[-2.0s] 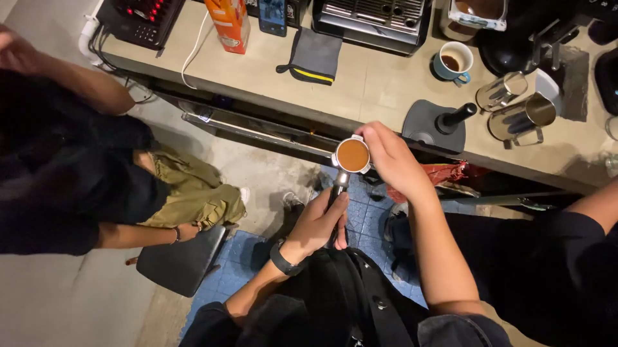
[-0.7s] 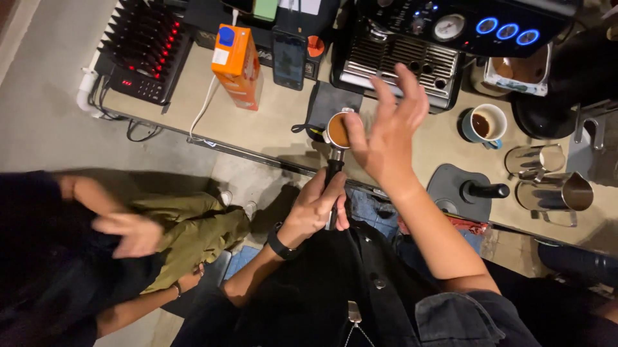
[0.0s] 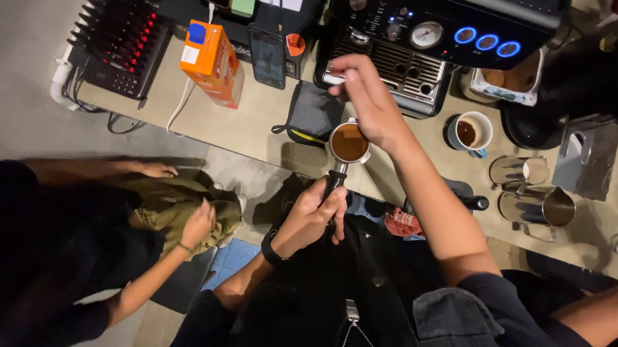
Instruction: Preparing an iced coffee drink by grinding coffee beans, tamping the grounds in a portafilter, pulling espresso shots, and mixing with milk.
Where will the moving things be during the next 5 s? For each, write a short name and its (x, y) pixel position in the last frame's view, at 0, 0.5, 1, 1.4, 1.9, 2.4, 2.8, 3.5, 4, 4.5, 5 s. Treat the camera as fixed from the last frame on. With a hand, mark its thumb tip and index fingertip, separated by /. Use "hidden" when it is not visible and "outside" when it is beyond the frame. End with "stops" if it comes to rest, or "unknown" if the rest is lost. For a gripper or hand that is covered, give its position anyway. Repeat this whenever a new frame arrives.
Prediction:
portafilter with black handle: (346, 154) (350, 144) (349, 135) (349, 135) (350, 137) (353, 135) (348, 130) (364, 176) (420, 223) (433, 230) (433, 226)
left hand: (344, 189)/(340, 205) (349, 174)/(351, 194) (347, 168)/(352, 177) (345, 168)/(351, 175) (342, 170)/(348, 178) (346, 162)/(347, 185) (341, 158)/(340, 185) (353, 197)/(343, 209) (409, 240)/(398, 253) (433, 247)/(427, 263) (432, 241)/(429, 255)
right hand: (350, 73)/(332, 70) (368, 70)/(346, 74) (395, 101)/(369, 125) (371, 143)/(383, 164) (372, 151)/(394, 97) (356, 141)/(377, 111) (383, 161)/(379, 181) (464, 215)/(487, 217) (459, 203)/(480, 190) (465, 208)/(479, 194) (467, 209)/(479, 195)

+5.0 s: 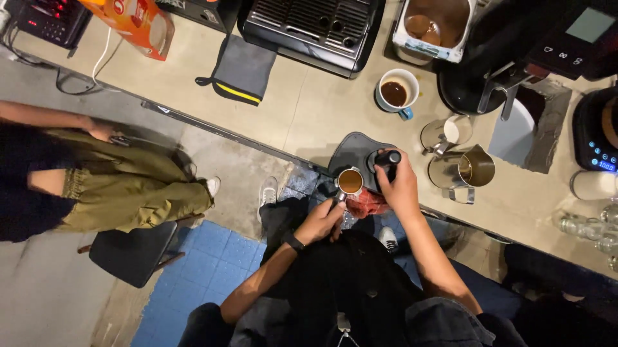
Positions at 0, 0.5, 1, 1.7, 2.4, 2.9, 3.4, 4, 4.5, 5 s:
portafilter with black handle: (348, 186) (347, 184) (346, 187) (341, 192) (340, 193) (340, 197) (341, 198) hidden hidden hidden
black coffee tamper: (385, 160) (386, 158) (387, 159) (357, 181) (354, 181) (343, 178) hidden hidden hidden hidden
left hand: (345, 202)/(342, 217) (345, 200)/(340, 218) (345, 201)/(338, 221) (347, 203)/(338, 222) (350, 208)/(341, 220) (350, 212)/(339, 219) (350, 209)/(337, 212) (351, 213)/(342, 221) (356, 216)/(343, 224) (356, 220)/(345, 225)
right hand: (375, 166)/(386, 150) (374, 166)/(384, 150) (375, 165)/(387, 150) (346, 191)/(356, 175) (341, 187)/(357, 177) (332, 203)/(347, 164) (336, 189)/(338, 180) (328, 180)/(331, 177) (332, 188)/(336, 181) (338, 187)/(331, 179)

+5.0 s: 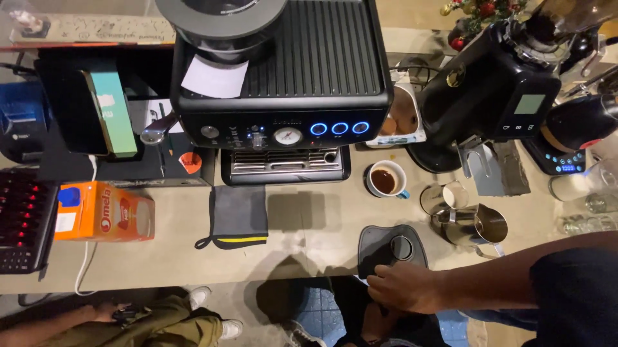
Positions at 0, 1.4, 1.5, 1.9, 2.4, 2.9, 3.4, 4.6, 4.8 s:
portafilter with black handle: hidden (382, 287) (385, 292) (385, 292) (392, 290) (404, 281) (343, 203) (279, 187) (275, 184)
black coffee tamper: hidden (415, 297) (414, 297) (411, 291) (447, 267) (428, 254) (422, 254) hidden hidden
left hand: (402, 305)/(392, 312) (402, 303)/(399, 315) (405, 306)/(401, 319) (404, 306)/(401, 319) (412, 314)/(407, 327) (430, 306)/(424, 325) (363, 226)/(356, 236) (306, 159)/(318, 160) (304, 160)/(316, 162)
right hand: (390, 297)/(379, 291) (409, 315)/(402, 282) (410, 312)/(404, 286) (403, 305)/(402, 283) (429, 278)/(438, 256) (417, 265)/(425, 248) (411, 263)/(420, 244) (385, 154)/(405, 118) (386, 150)/(401, 118)

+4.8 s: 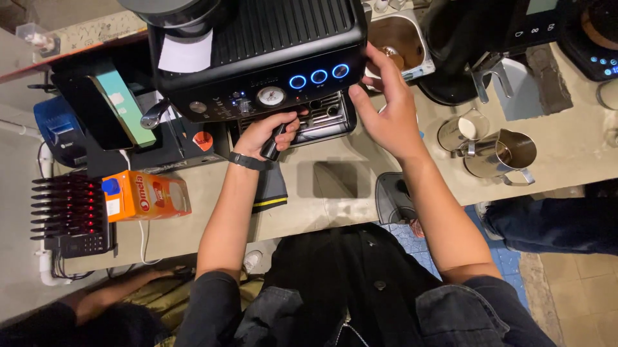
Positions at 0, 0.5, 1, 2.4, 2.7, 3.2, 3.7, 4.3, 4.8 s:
portafilter with black handle: (272, 144) (282, 147) (325, 141) (322, 129) stops
large steel pitcher: (500, 154) (500, 154) (500, 154) (540, 160) (434, 164) (281, 160) (290, 131) (293, 116) hidden
left hand: (294, 114)/(307, 114) (301, 115)/(294, 127) (322, 108)/(319, 121) (390, 227)/(396, 225) (397, 246)/(392, 253) (342, 239)/(336, 247) (325, 216)/(324, 219) (318, 211)/(321, 218) (313, 121)/(296, 88)
right hand: (354, 85)/(365, 47) (359, 84)/(364, 48) (361, 89)/(368, 48) (574, 186)/(564, 210) (498, 200)/(487, 205) (309, 182)/(307, 196) (307, 148)/(300, 163) (306, 125)/(297, 133) (316, 129)/(313, 131)

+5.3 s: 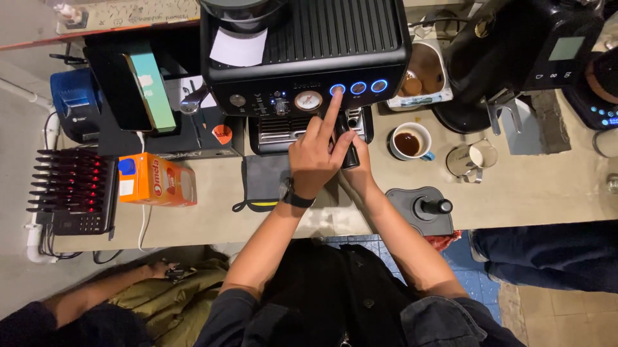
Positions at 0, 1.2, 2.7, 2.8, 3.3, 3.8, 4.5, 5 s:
left hand: (353, 131)/(339, 92) (330, 197)/(326, 202) (334, 188)/(330, 202) (334, 187)/(331, 202) (334, 187)/(330, 203) (333, 187)/(330, 203) (332, 188)/(330, 203) (371, 197)/(370, 215)
right hand: (332, 143)/(331, 139) (477, 173)/(498, 167) (508, 157)/(504, 153) (509, 164)/(514, 158) (509, 182)/(515, 185) (518, 170)/(528, 165) (458, 164)/(491, 148) (493, 181)/(488, 176)

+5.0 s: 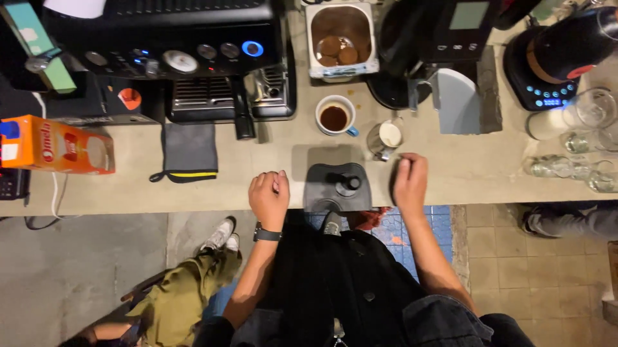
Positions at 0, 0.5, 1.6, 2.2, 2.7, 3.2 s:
left hand: (281, 172)/(278, 190) (315, 166)/(308, 186) (317, 163)/(319, 180) (503, 234)/(483, 244) outside outside
right hand: (406, 160)/(405, 154) (377, 165)/(383, 159) (380, 173)/(393, 161) (477, 244)/(484, 229) (600, 282)/(613, 268) outside

